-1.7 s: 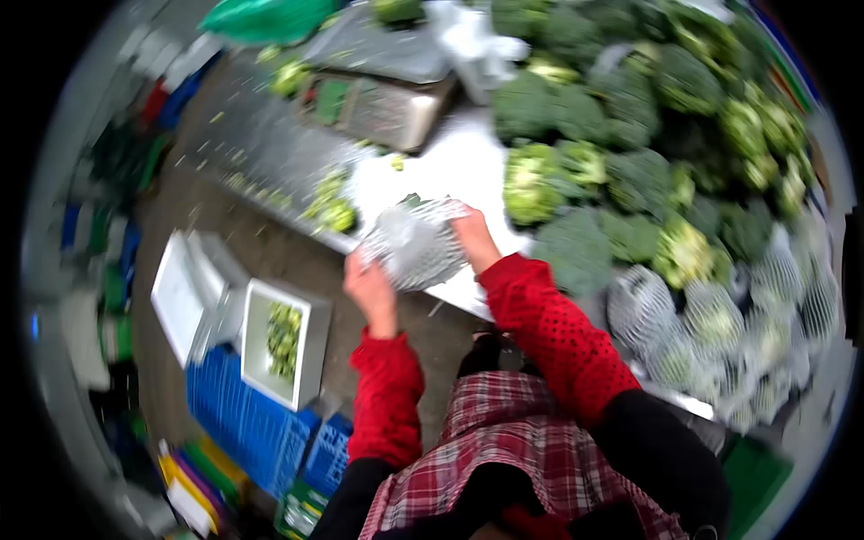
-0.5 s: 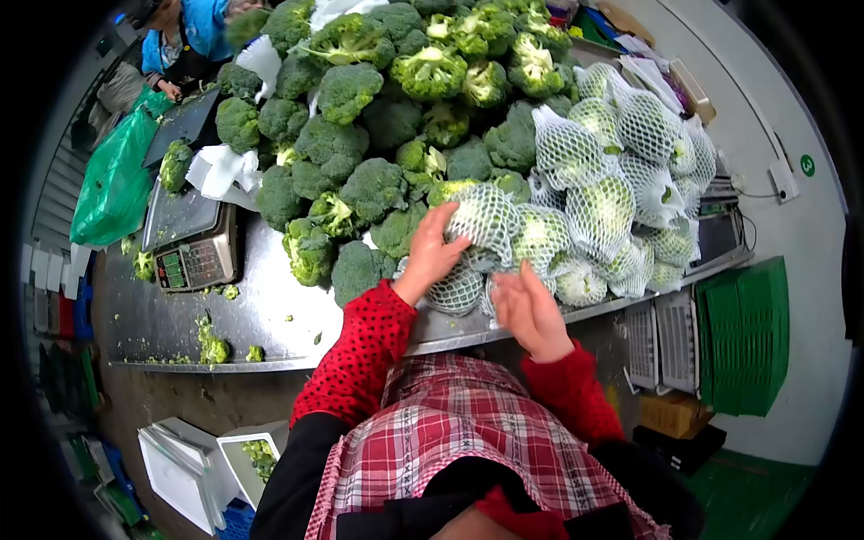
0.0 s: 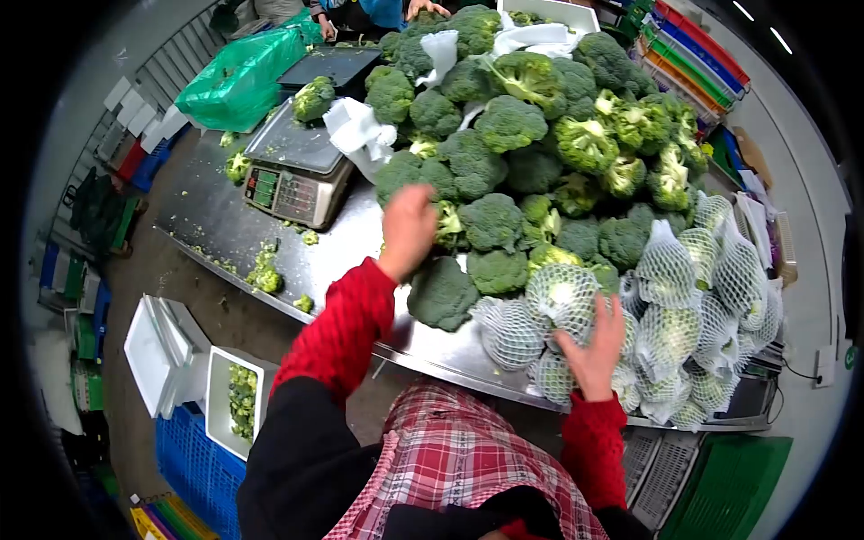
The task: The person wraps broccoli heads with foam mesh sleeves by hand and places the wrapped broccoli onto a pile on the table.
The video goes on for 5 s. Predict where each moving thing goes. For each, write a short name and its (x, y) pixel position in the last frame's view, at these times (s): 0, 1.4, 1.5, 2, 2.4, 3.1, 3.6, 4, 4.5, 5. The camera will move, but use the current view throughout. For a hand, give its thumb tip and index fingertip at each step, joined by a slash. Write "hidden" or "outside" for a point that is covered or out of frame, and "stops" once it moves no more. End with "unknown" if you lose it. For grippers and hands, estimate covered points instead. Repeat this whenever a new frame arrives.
white foam mesh sleeve: (354, 132) (417, 315) (418, 330) (424, 337) (431, 383) (428, 320) (414, 355) (426, 309) (466, 286) (625, 287)
large dark green broccoli head: (441, 293) (441, 293) (441, 293) (441, 293) (441, 293) (433, 292) (415, 351) (431, 305) (466, 286) (624, 286)
left hand: (428, 207)/(432, 192) (410, 291)/(415, 256) (409, 302)/(410, 279) (390, 285)/(403, 279) (405, 383)/(419, 381) (392, 293)/(400, 281) (384, 301)/(405, 305) (396, 322)/(409, 320) (439, 320)/(441, 295) (346, 244)/(350, 223)
right hand: (564, 332)/(602, 296) (419, 288)/(417, 272) (414, 303)/(413, 293) (443, 285)/(437, 298) (460, 342)/(445, 335) (469, 323)/(474, 310) (453, 332)/(438, 330) (447, 341)/(441, 343) (454, 319)/(484, 284) (596, 287)/(613, 272)

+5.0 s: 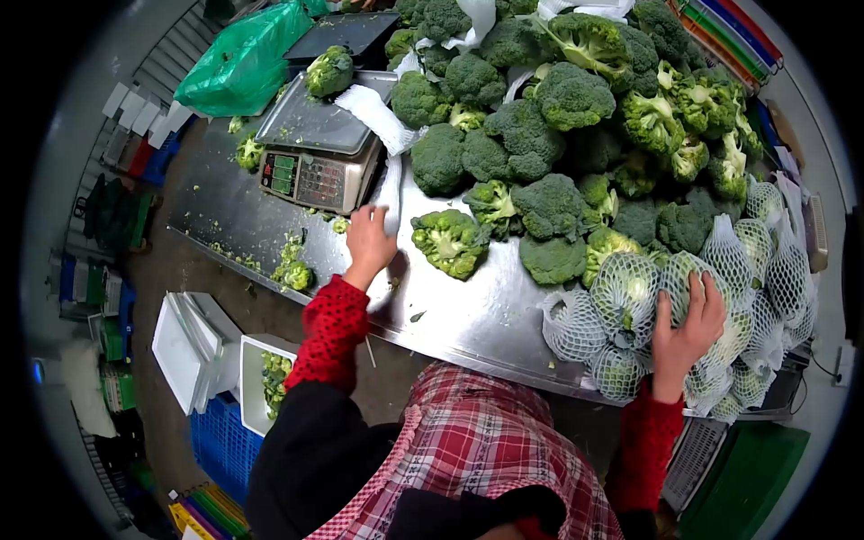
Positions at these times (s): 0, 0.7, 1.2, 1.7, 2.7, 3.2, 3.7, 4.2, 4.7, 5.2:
large dark green broccoli head: (691, 286) (691, 307) stops
white foam mesh sleeve: (389, 200) (420, 355) (412, 338) (485, 289) (444, 333) (454, 360) (467, 329) (476, 295) (775, 250) (774, 285)
light green broccoli head: (450, 242) (450, 242) (450, 242) (450, 242) (448, 320) (455, 361) (464, 332) (477, 296) (774, 255) (773, 289)
left hand: (384, 233)/(385, 209) (409, 313)/(408, 284) (424, 279)/(431, 287) (409, 270)/(433, 256) (412, 294)/(427, 295) (428, 292)/(438, 315) (429, 315)/(445, 311) (436, 312)/(443, 291) (590, 332)/(596, 304) (406, 139)/(406, 130)
right hand: (672, 294)/(690, 280) (419, 325)/(415, 295) (506, 296)/(487, 304) (490, 292)/(487, 277) (495, 302)/(488, 303) (499, 321)/(495, 327) (490, 351)/(479, 336) (451, 331)/(490, 287) (758, 281)/(792, 280) (672, 298)/(693, 270)

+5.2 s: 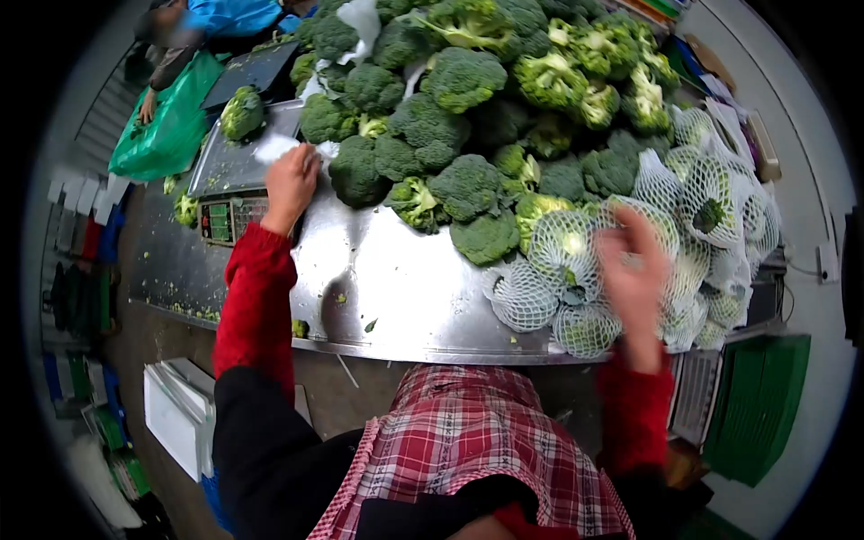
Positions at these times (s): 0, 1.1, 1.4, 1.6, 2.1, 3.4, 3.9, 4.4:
white foam mesh sleeve: (710, 200) (668, 347) (670, 345) (690, 353) (728, 151) hidden hidden hidden
light green broccoli head: (710, 204) (668, 347) (670, 345) (689, 353) (728, 151) hidden hidden hidden
white foam mesh sleeve: (286, 148) (445, 305) (475, 313) (477, 302) (519, 278) (427, 365) (439, 388) (435, 355)
left hand: (316, 160)/(314, 153) (463, 269)/(454, 267) (491, 290)/(483, 290) (490, 275)/(481, 275) (529, 257)/(520, 255) (435, 293)/(433, 298) (390, 313)/(410, 328) (388, 343)/(393, 322)
right hand: (600, 241)/(616, 208) (666, 359)/(688, 357) (651, 355)/(686, 347) (715, 364)/(706, 336) (750, 134)/(749, 148) (449, 317)/(449, 298) (470, 371)/(450, 355) (483, 339)/(494, 328)

